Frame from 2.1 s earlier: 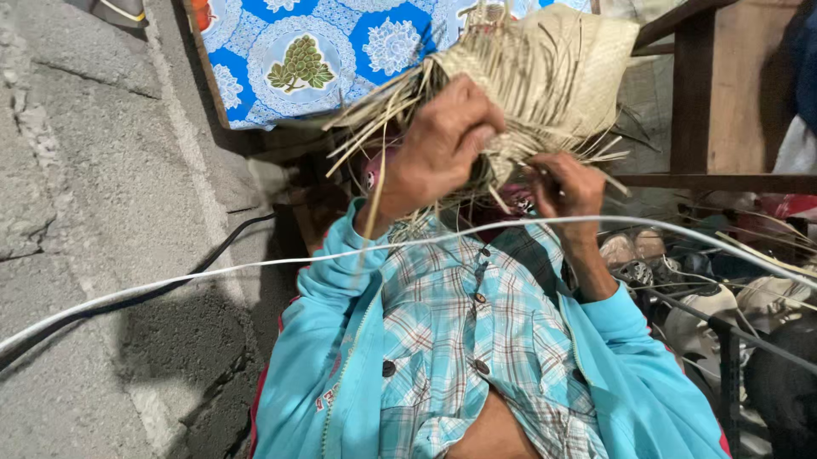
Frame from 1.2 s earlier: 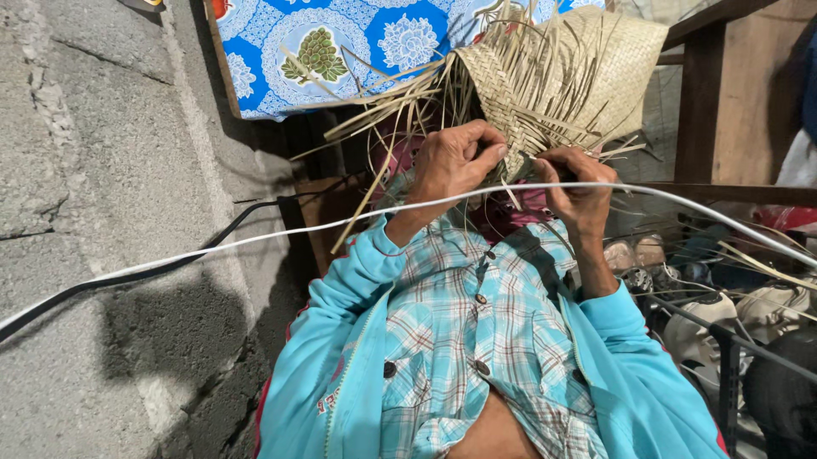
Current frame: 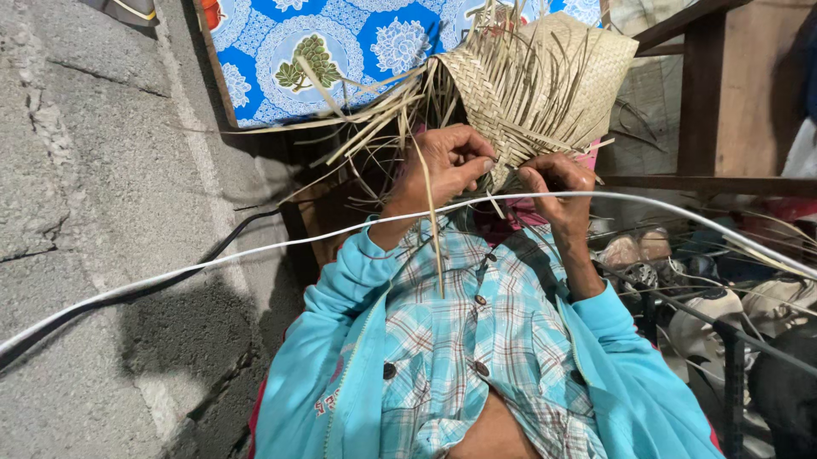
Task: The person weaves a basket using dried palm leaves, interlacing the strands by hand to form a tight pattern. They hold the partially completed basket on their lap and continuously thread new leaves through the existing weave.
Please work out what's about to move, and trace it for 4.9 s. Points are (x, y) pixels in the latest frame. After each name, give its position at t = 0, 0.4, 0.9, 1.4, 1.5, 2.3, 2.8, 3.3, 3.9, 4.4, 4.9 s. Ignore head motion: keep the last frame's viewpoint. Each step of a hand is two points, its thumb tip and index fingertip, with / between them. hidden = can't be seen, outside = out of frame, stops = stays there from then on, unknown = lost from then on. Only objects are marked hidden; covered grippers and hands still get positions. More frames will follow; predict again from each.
partly woven palm-leaf basket: (536, 92) (536, 93) (537, 94) (538, 94) (538, 95) (550, 94) (551, 85) (551, 87) (535, 84) stops
thin metal weaving tool: hidden hidden hidden hidden hidden hidden hidden hidden (633, 267) (631, 252) (629, 237)
left hand: (491, 162)/(490, 156) (486, 164)/(485, 160) (479, 161)/(477, 159) (480, 162)/(479, 159) (480, 161)/(479, 160) (494, 156)/(493, 149) (492, 162)/(474, 155) (515, 167)/(512, 156) (491, 128)/(480, 131) (484, 117)/(476, 101) (480, 100)/(482, 107)
right hand: (523, 170)/(528, 172) (517, 170)/(521, 171) (511, 169)/(516, 171) (508, 167)/(514, 168) (509, 167)/(513, 169) (519, 167)/(523, 167) (529, 176)/(524, 157) (530, 179)/(527, 155) (570, 217)/(553, 186) (693, 270)/(681, 232) (559, 171)/(548, 147)

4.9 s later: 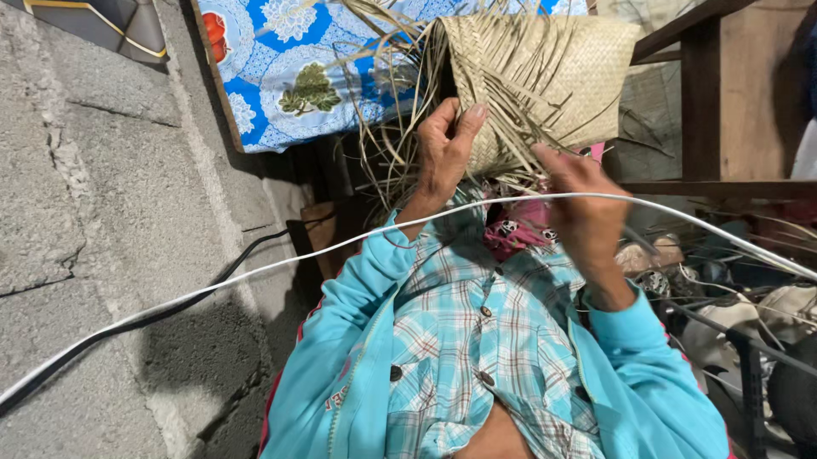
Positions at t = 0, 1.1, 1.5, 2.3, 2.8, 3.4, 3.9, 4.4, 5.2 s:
left hand: (482, 109)/(484, 116) (493, 115)/(500, 116) (484, 125)/(467, 95) (502, 148)/(503, 141) (483, 140)/(486, 140) (485, 145)/(479, 144) (487, 141)/(485, 137) (486, 143)/(484, 143) (483, 145)/(480, 145)
right hand: (563, 175)/(550, 152) (526, 157)/(517, 128) (526, 154)/(521, 137) (521, 160)/(512, 142) (520, 162)/(511, 146) (516, 157)/(515, 145) (514, 152)/(517, 149) stops

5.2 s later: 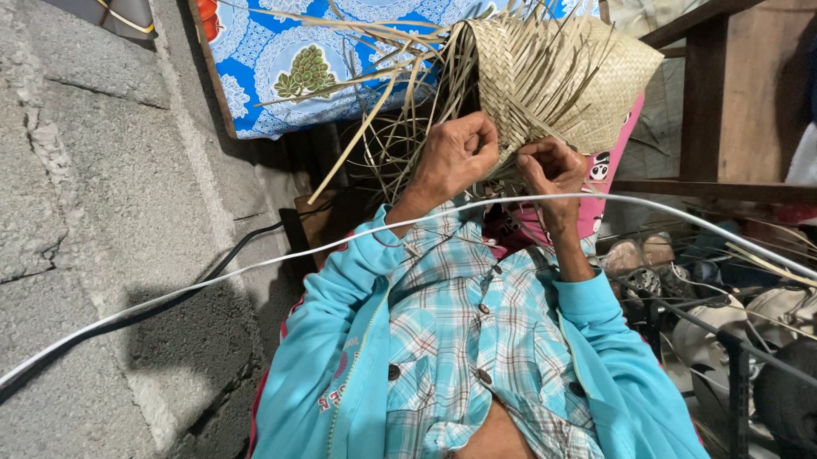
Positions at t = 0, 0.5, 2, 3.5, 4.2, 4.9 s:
thin metal weaving tool: hidden hidden hidden (592, 229) (605, 247) hidden
left hand: (492, 146)/(488, 146) (496, 146)/(491, 141) (505, 147)/(501, 142) (507, 145)/(500, 135) (508, 164)/(489, 132) (484, 126)/(490, 118)
right hand: (520, 156)/(523, 157) (518, 157)/(522, 155) (524, 156)/(528, 152) (534, 175)/(525, 151) (547, 198)/(530, 170) (662, 221)/(660, 195)

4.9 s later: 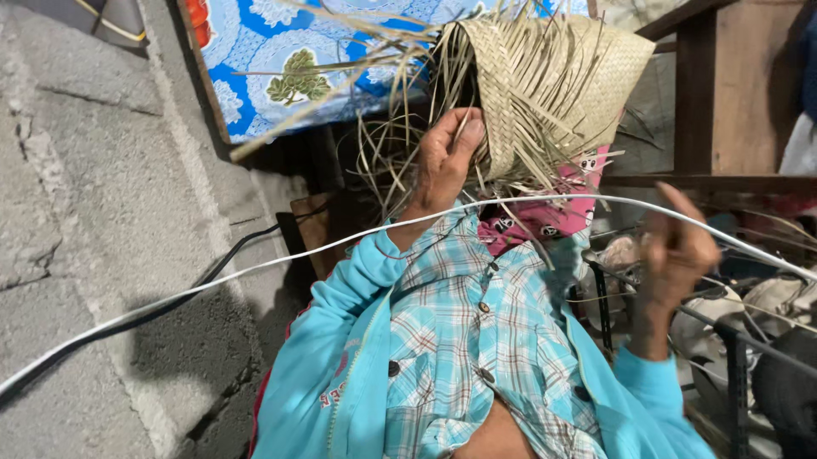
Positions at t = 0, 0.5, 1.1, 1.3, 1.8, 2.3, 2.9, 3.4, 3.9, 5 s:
partly woven palm-leaf basket: (551, 92) (554, 100) (535, 100) (539, 98) (541, 97) (536, 99) (547, 100) (552, 97) stops
thin metal weaving tool: hidden hidden hidden hidden (597, 207) (599, 218) (602, 233) (602, 233) (603, 241) (592, 221)
left hand: (482, 124)/(488, 116) (480, 133)/(493, 123) (452, 121)/(456, 111) (439, 120)/(443, 114) (368, 158)/(362, 136) (448, 112)/(445, 110) (473, 129)/(471, 128) (490, 134)/(486, 155) (499, 138)/(489, 159) (503, 146)/(500, 163)
right hand: (661, 218)/(659, 191) (541, 169)/(530, 140) (531, 164)/(525, 136) (531, 156)/(524, 137) (531, 159)/(525, 134) (532, 166)/(526, 144) (527, 178)/(519, 159) (519, 182)/(509, 159) (521, 184)/(512, 156) (529, 178)/(524, 166)

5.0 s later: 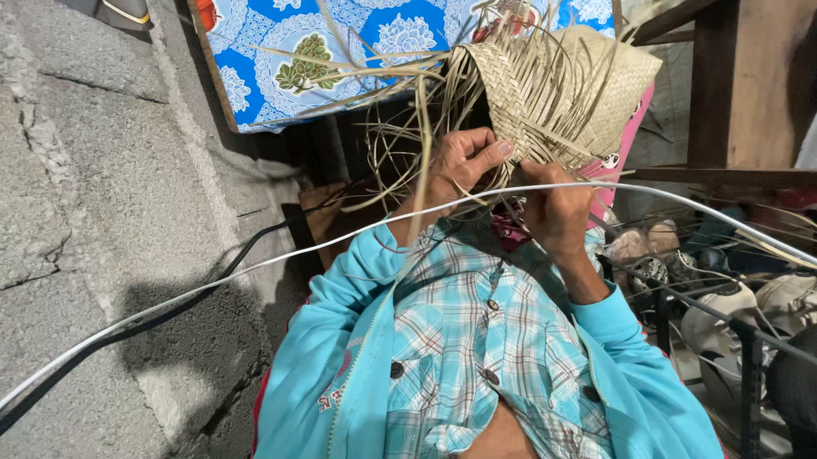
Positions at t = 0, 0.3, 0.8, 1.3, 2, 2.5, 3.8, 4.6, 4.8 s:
left hand: (508, 147)/(505, 164) (516, 150)/(510, 167) (517, 160)/(520, 154) (510, 165)/(500, 166) (505, 159)/(506, 153) (441, 124)/(446, 129) (498, 161)/(496, 159) (504, 159)/(501, 153) (506, 154)/(497, 155)
right hand: (535, 179)/(529, 168) (538, 177)/(537, 169) (537, 176)/(534, 166) (530, 171)/(531, 164) (535, 168)/(532, 159) (532, 167)/(529, 156) (528, 163)/(532, 157) (527, 166)/(528, 158) (535, 181)/(523, 157)

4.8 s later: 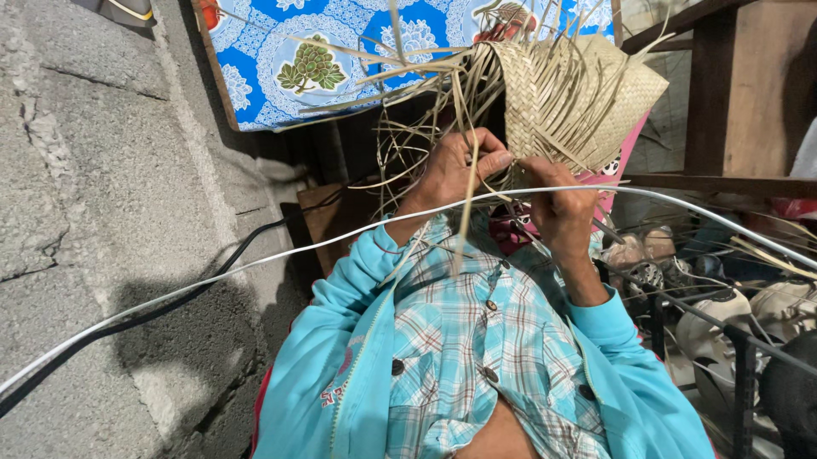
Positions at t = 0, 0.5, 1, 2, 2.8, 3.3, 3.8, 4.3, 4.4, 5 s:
thin metal weaving tool: (605, 229) (616, 240) (666, 281) hidden (633, 245) (622, 230) (618, 231) (611, 232) stops
left hand: (511, 156)/(502, 158) (512, 151)/(502, 167) (510, 149)/(507, 163) (519, 148)/(519, 153) (526, 149)/(529, 151) (523, 151)/(518, 154) (524, 164)/(530, 146) (514, 154)/(508, 152) (513, 165)/(503, 159) (514, 163)/(511, 159)
right hand: (539, 184)/(528, 160) (546, 200)/(524, 168) (596, 223)/(575, 205) (636, 174)/(627, 156) (544, 198)/(540, 170) (547, 187)/(544, 167) (546, 190)/(541, 168) (538, 177)/(539, 169) stops

